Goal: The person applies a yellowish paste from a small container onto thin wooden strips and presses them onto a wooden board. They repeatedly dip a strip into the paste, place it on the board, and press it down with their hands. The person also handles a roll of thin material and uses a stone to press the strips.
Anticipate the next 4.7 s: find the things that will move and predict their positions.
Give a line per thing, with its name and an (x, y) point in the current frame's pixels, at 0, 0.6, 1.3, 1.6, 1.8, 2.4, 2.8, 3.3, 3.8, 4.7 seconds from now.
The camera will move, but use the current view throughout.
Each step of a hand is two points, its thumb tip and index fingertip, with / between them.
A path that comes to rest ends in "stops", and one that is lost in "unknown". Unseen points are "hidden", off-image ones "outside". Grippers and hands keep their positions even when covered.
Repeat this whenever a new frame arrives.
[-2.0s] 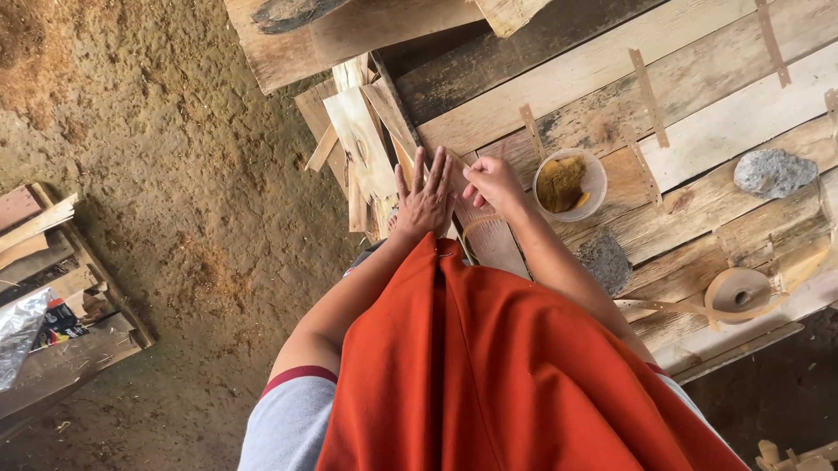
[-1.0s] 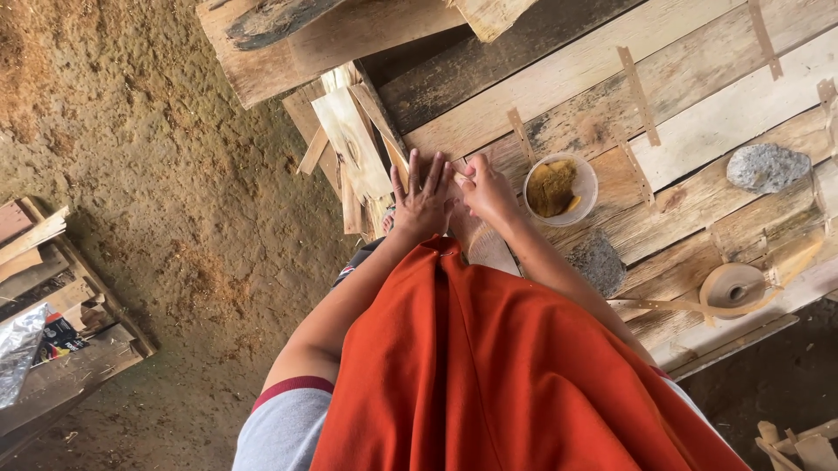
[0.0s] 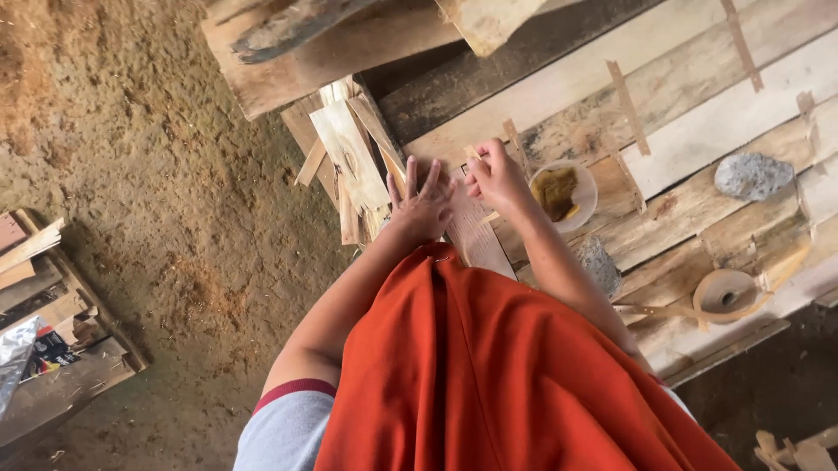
long strip of brown perforated paper tape: (473, 157) (453, 232) (440, 212) (439, 209) (438, 202) (440, 195) (438, 202) (440, 202) (641, 309) hidden
left hand: (453, 216)/(457, 184) (457, 210)/(446, 179) (435, 224)/(436, 201) (436, 221)/(443, 217) (439, 222)/(444, 217) (438, 219)/(443, 216) (438, 220)/(437, 214) (446, 218)/(435, 214) (458, 226)/(455, 234) (465, 251)/(464, 252)
right hand: (470, 159)/(477, 153) (450, 167)/(456, 153) (445, 170)/(449, 170) (443, 174)/(450, 168) (436, 176)/(442, 171) (436, 168)/(455, 157) (437, 184)/(452, 160) (438, 193)/(452, 161) (436, 197)/(451, 162) (401, 113)/(401, 77)

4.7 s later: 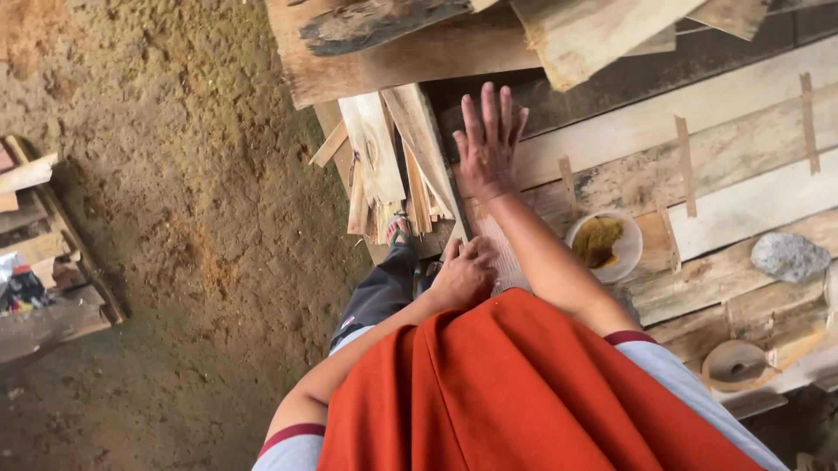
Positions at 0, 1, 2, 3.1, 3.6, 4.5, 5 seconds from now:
long strip of brown perforated paper tape: hidden (515, 218) (627, 246) (706, 414) (619, 404) outside (555, 403)
left hand: (494, 280)/(490, 280) (504, 242)/(506, 246) (591, 261)/(582, 271) (596, 333)/(590, 345) (556, 338)/(558, 337) (541, 404)/(588, 394) (543, 466)/(548, 468)
right hand: (458, 130)/(466, 94) (547, 192)/(548, 171) (728, 258)/(756, 246) (580, 279)/(613, 234) (607, 274)/(606, 246) outside outside

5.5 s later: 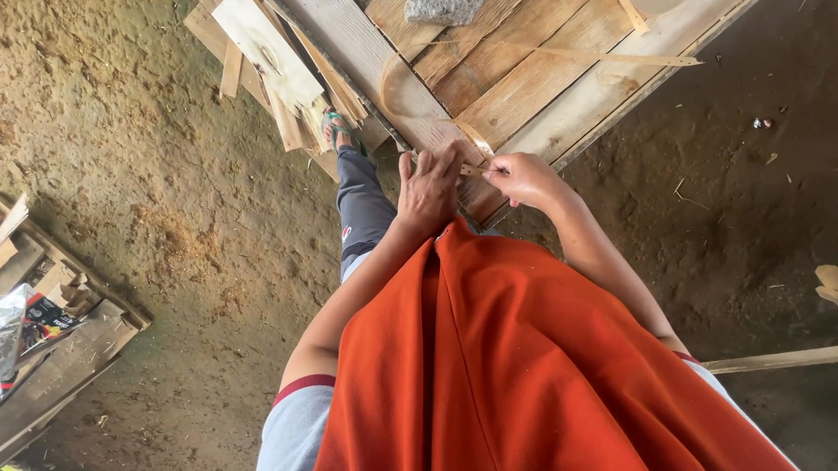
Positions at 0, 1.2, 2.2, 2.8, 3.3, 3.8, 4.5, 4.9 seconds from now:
left hand: (446, 181)/(463, 150) (469, 204)/(469, 170) (472, 201)/(475, 170) (482, 201)/(483, 174) (468, 203)/(475, 168) (451, 176)/(459, 163) (460, 223)/(448, 156) (466, 213)/(464, 199)
right hand: (491, 179)/(494, 189) (479, 174)/(484, 179) (481, 176)/(490, 175) (512, 137)/(525, 144) (479, 179)/(508, 159) (495, 169)/(500, 151) (461, 168)/(454, 141) (471, 151)/(462, 141)

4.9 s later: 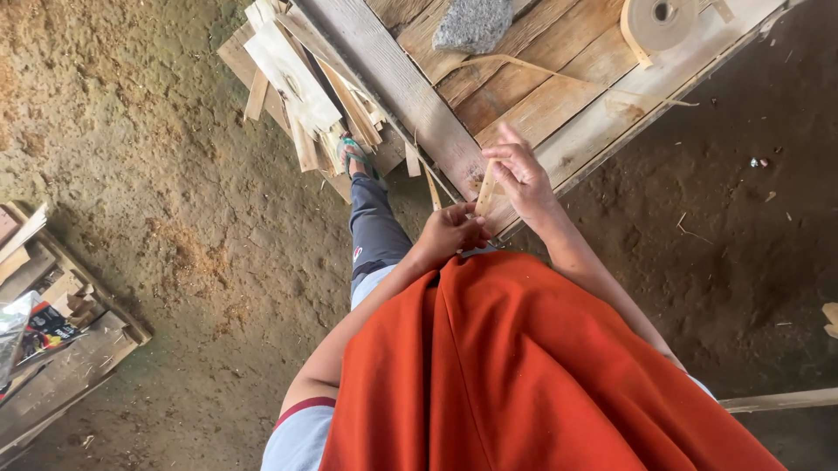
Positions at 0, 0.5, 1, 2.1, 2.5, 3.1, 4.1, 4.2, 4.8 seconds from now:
long strip of brown perforated paper tape: (429, 97) (433, 106) (432, 114) (427, 121) (427, 121) (427, 124) (431, 115) (428, 121) (431, 110)
left hand: (483, 221)/(481, 210) (489, 231)/(487, 239) (490, 228)/(489, 237) (486, 232)/(486, 235) (486, 234)/(487, 235) (488, 227)/(485, 232) (475, 227)/(472, 229) (483, 233)/(484, 235) (464, 185)/(464, 172)
right hand: (491, 160)/(483, 152) (477, 177)/(473, 161) (475, 179)/(472, 159) (491, 162)/(469, 145) (451, 132)/(454, 123) (439, 153)/(445, 132) (445, 156)/(447, 134) (443, 156)/(446, 135) (486, 146)/(490, 129)

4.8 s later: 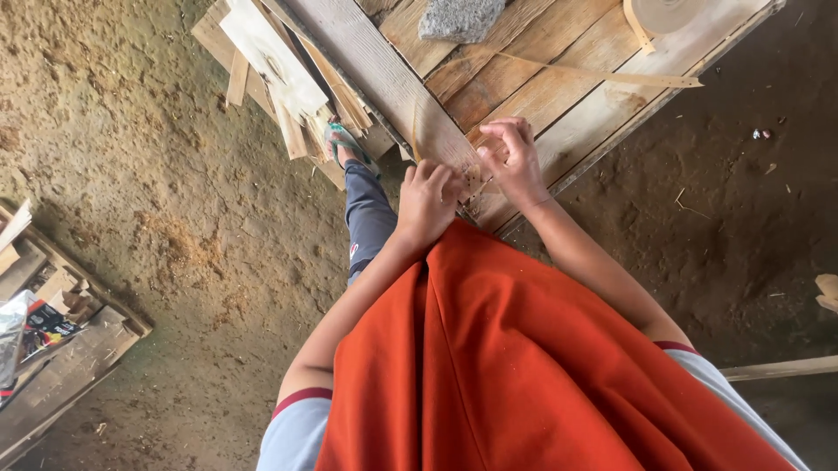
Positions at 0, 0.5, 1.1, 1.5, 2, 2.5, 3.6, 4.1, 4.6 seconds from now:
long strip of brown perforated paper tape: (419, 113) (418, 108) (418, 104) (417, 104) (418, 103) (417, 106) (415, 96) (412, 102) (411, 103)
left hand: (455, 190)/(455, 177) (461, 191)/(453, 168) (457, 179)/(451, 161) (453, 175)/(450, 154) (461, 167)/(449, 152) (453, 163)/(446, 150) (434, 139)/(438, 137) (457, 156)/(464, 148) (453, 151)/(462, 141)
right hand: (478, 149)/(482, 131) (471, 172)/(479, 136) (469, 168)/(477, 132) (474, 189)/(476, 137) (463, 205)/(488, 131) (475, 172)/(483, 120) (478, 162)/(484, 111) (471, 158)/(486, 115) (477, 158)/(487, 124)

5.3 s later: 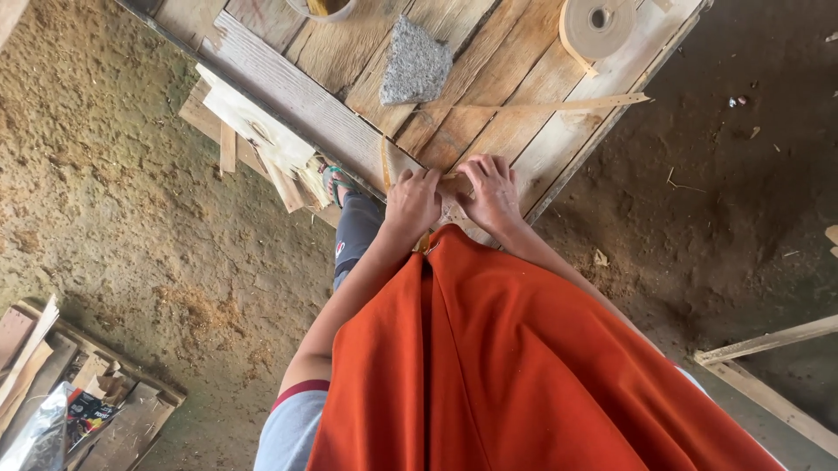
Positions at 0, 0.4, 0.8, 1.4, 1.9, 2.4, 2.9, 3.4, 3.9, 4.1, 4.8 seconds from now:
long strip of brown perforated paper tape: (385, 160) (385, 160) (415, 218) (306, 143) outside outside outside outside outside outside outside
left hand: (434, 196)/(436, 184) (425, 190)/(432, 171) (430, 182)/(435, 166) (332, 84)/(333, 60) (253, 25)/(266, 27) (254, 0)/(256, 23) outside outside outside outside outside
right hand: (458, 195)/(460, 173) (473, 184)/(467, 163) (436, 169)/(445, 134) (307, 59)/(309, 45) outside outside (300, 22)/outside (320, 13)/outside (319, 19)/outside (321, 25)/outside (297, 5)/outside

